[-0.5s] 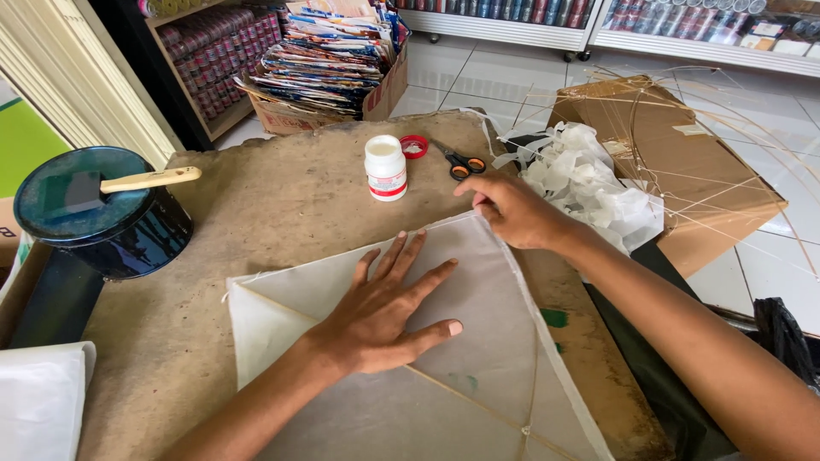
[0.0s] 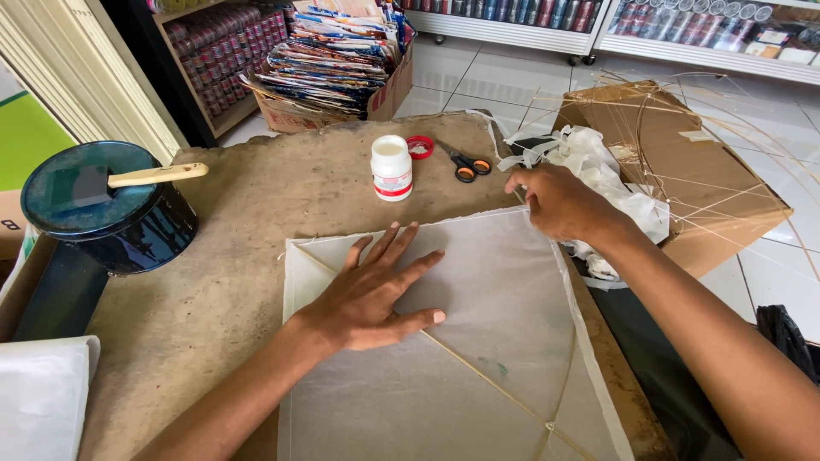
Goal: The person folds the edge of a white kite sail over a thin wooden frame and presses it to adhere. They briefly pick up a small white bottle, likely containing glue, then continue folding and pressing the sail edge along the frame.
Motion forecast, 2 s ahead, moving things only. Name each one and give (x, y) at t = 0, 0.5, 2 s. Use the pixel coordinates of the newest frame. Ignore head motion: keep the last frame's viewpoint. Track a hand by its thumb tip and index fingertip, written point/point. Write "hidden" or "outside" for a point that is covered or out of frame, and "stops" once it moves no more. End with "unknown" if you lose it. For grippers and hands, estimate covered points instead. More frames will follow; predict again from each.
left hand: (439, 316)/(440, 258) (433, 301)/(433, 250) (374, 245)/(383, 221)

